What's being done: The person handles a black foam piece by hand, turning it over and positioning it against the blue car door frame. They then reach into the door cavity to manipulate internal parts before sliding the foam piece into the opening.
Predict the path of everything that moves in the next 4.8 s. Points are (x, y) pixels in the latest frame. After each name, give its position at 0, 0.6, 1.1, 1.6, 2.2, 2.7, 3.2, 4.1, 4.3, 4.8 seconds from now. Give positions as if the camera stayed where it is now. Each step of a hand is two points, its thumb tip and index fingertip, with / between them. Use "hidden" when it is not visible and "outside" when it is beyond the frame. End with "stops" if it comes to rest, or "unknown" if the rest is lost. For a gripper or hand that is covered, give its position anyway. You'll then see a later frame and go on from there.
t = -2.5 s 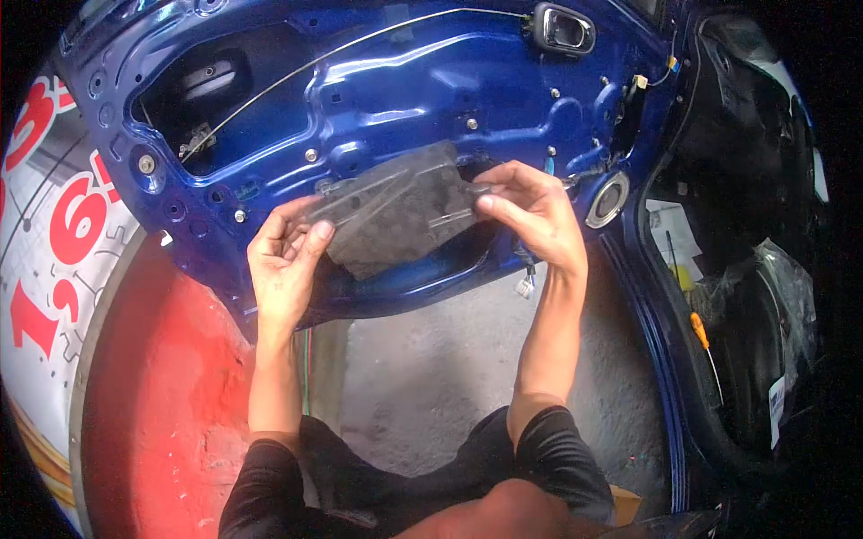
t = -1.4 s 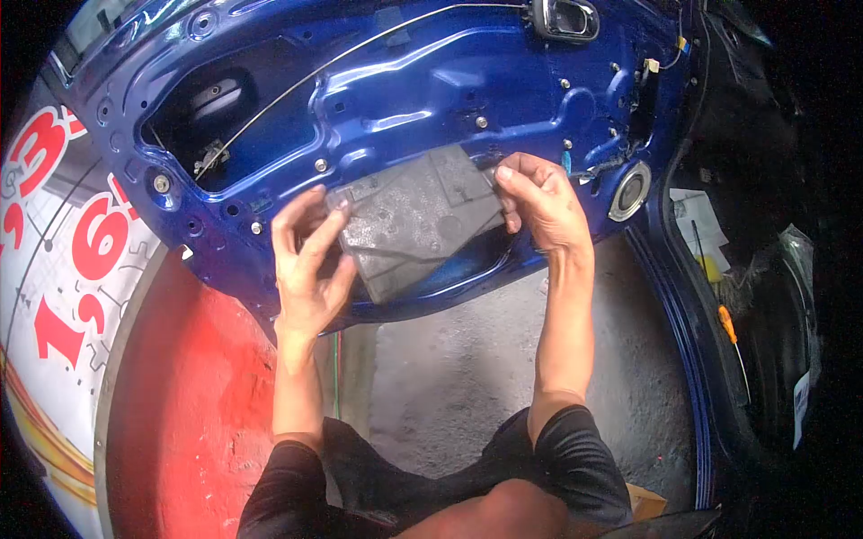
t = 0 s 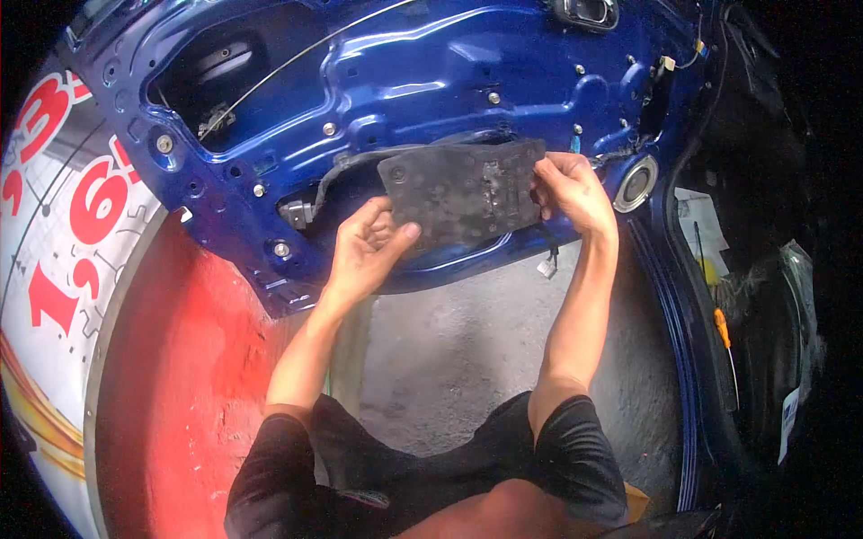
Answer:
black foam piece: (462, 193) (454, 213) (406, 182) hidden hidden hidden hidden hidden hidden (323, 64)
left hand: (411, 228)/(406, 206) (414, 228)/(417, 202) (366, 175)/(368, 172) (350, 136)/(358, 127) (336, 113)/(349, 99) (321, 97)/(340, 81) unknown
right hand: (534, 156)/(534, 185) (515, 177)/(526, 203) (510, 162)/(517, 186) (505, 164)/(512, 185) (507, 160)/(509, 180) stops

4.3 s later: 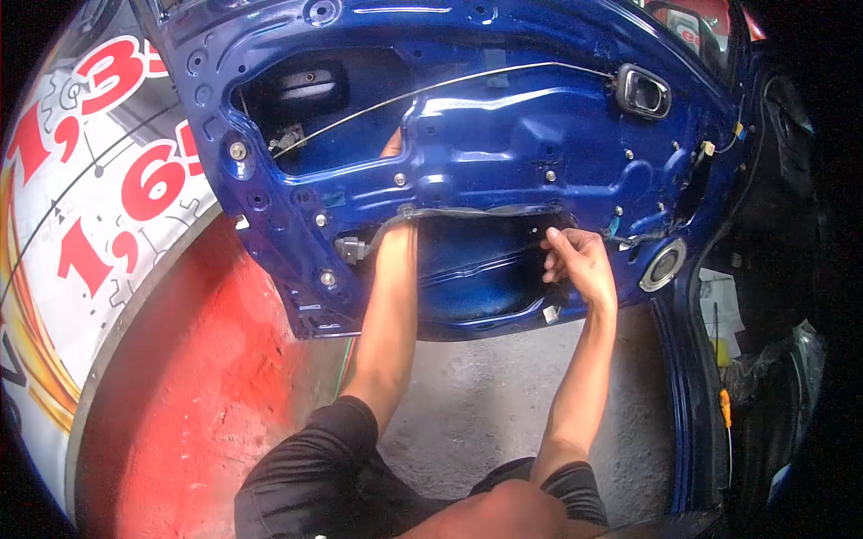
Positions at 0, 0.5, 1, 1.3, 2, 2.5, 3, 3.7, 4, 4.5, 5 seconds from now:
left hand: (375, 138)/(408, 119) (374, 133)/(399, 110) (379, 147)/(408, 129) (388, 164)/(409, 150) (384, 161)/(400, 150) (405, 164)/(419, 156) (393, 171)/(406, 160) (405, 193)/(434, 171) (402, 195)/(433, 173) (413, 225)/(423, 214) (397, 346)/(407, 323)
right hand: (552, 230)/(547, 250) (550, 230)/(545, 250) (552, 230)/(545, 250) (551, 230)/(547, 250) (552, 229)/(546, 248) (552, 227)/(547, 249) (553, 226)/(546, 248) (503, 225)/(500, 223) (473, 213)/(473, 194) (475, 207)/(468, 189) (468, 207)/(461, 188)

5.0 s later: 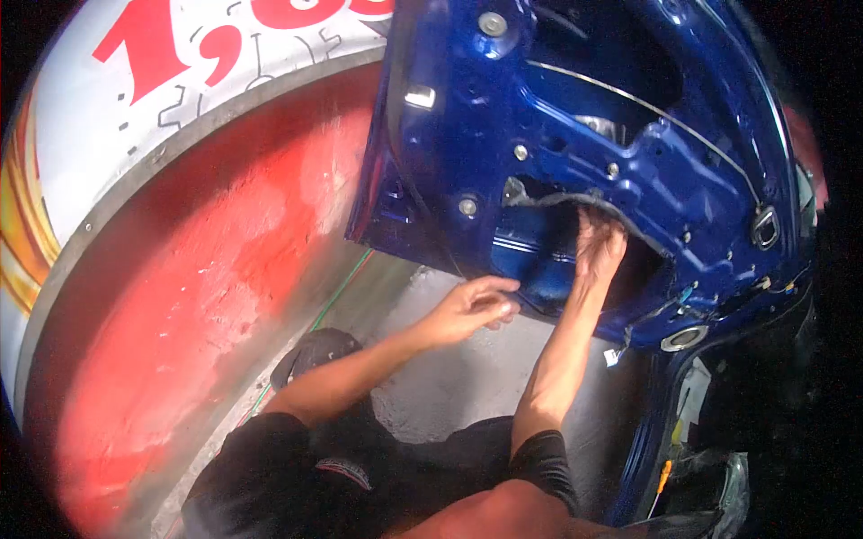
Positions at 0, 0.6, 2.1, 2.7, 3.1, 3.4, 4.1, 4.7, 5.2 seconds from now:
black foam piece: hidden hidden hidden (629, 253) (587, 253) (585, 261) (595, 263) (584, 260) (586, 258)
left hand: (508, 307)/(515, 286) (493, 302)/(498, 278) (472, 321)/(476, 306) (415, 326)/(412, 313) (416, 336)/(409, 318) (414, 346)/(411, 327) (386, 338)/(380, 307) (541, 237)/(526, 204) (533, 186)/(519, 150)
right hand: (618, 216)/(618, 194) (633, 232)/(617, 198) (651, 258)/(640, 205) (658, 278)/(650, 235) (614, 301)/(608, 266) (603, 293)/(603, 281) (618, 290)/(606, 281) stops

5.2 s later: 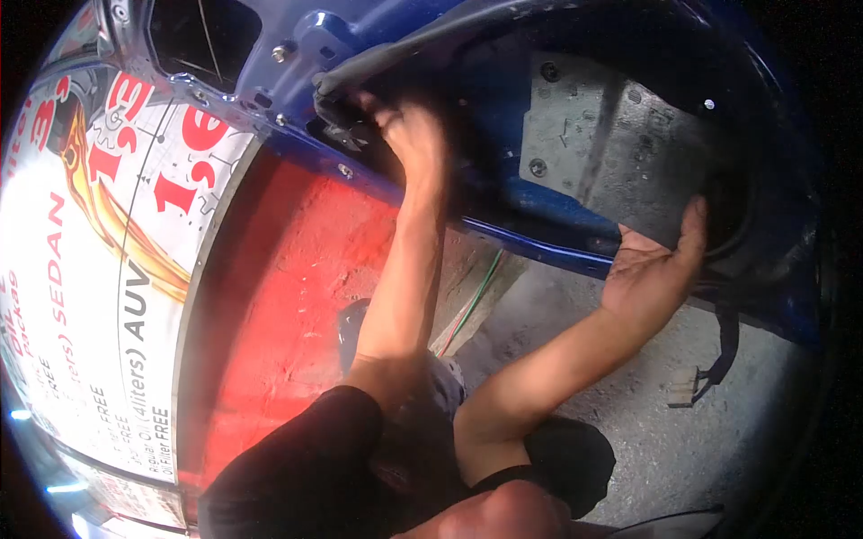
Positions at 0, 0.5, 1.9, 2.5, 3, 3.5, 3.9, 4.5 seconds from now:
black foam piece: (616, 146) (618, 147) (621, 149) (608, 155) (598, 155) (599, 152) (571, 160) (488, 144)
left hand: (413, 94)/(381, 71) (408, 104)/(422, 99) (405, 91)/(380, 84) (404, 101)/(395, 95) (414, 100)/(365, 89) (418, 102)/(370, 94) (507, 166)/(438, 91) (481, 153)/(414, 95)
right hand: (697, 207)/(693, 183) (698, 217)/(692, 186) (695, 223)/(697, 193) (689, 204)/(694, 173) (687, 198)/(692, 162) (677, 193)/(687, 163) (662, 179)/(661, 159) (591, 119)/(561, 202)

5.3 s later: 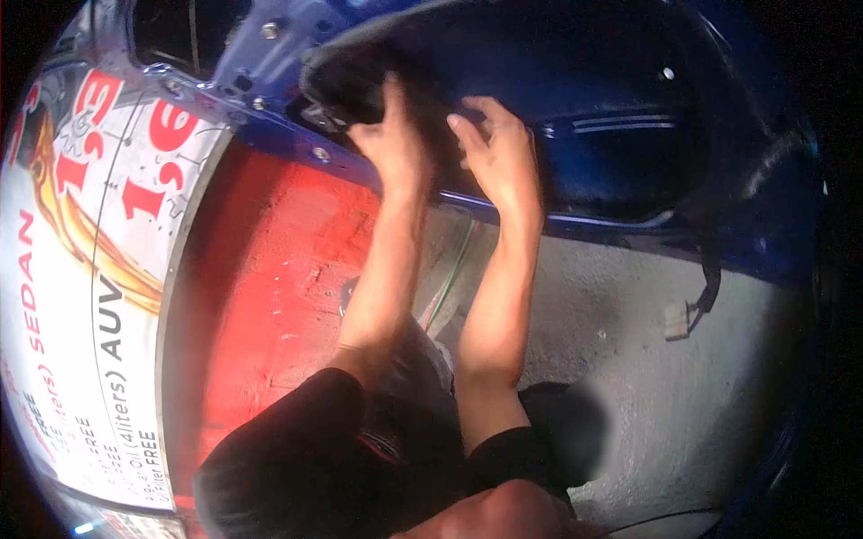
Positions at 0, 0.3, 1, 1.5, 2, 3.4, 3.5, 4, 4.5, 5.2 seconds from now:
black foam piece: (425, 115) (417, 105) (423, 110) (412, 105) (409, 110) (403, 103) (404, 102) (497, 100) (513, 106) (454, 123)
left hand: (396, 70)/(392, 87) (395, 72)/(381, 93) (388, 81)/(378, 99) (393, 93)/(367, 121) (365, 96)/(366, 112) (406, 130)/(366, 115) (422, 134)/(373, 114) (477, 122)/(422, 88) (374, 84)/(344, 89) (379, 96)/(427, 101)
right hand: (456, 119)/(467, 107) (445, 118)/(458, 103) (465, 119)/(469, 111) (449, 122)/(454, 108) (436, 132)/(438, 115) (400, 105)/(402, 74) (404, 105)/(408, 74) (544, 95)/(558, 83) (567, 98)/(571, 85) (491, 127)/(511, 86)

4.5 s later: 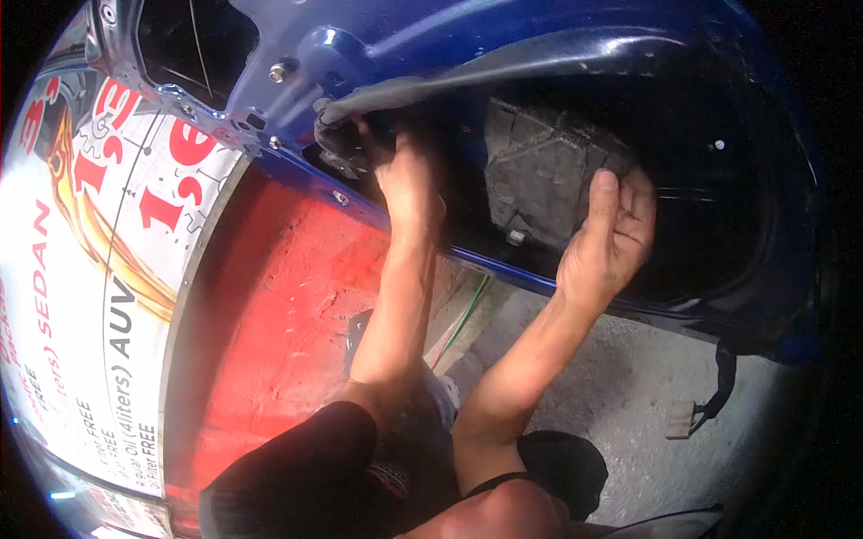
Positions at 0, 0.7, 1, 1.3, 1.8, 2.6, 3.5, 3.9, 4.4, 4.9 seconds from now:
black foam piece: (550, 172) (483, 190) (444, 235) (431, 236) (493, 197) (503, 194) (451, 179) (477, 163) (450, 140) (406, 138)
left hand: (402, 125)/(370, 124) (404, 145)/(457, 154) (372, 152)/(433, 188) (368, 144)/(415, 160) (401, 158)/(438, 136) (448, 161)/(448, 141) (412, 143)/(445, 116) (435, 152)/(452, 133) (404, 139)/(423, 121) (408, 153)/(395, 136)
right hand: (610, 172)/(616, 153) (524, 203)/(552, 158) (476, 300)/(487, 259) (427, 312)/(435, 277) (545, 202)/(565, 171) (543, 195)/(566, 176) (433, 216)/(468, 192) (504, 184)/(527, 154) (482, 120)/(503, 97) (423, 114)/(435, 89)

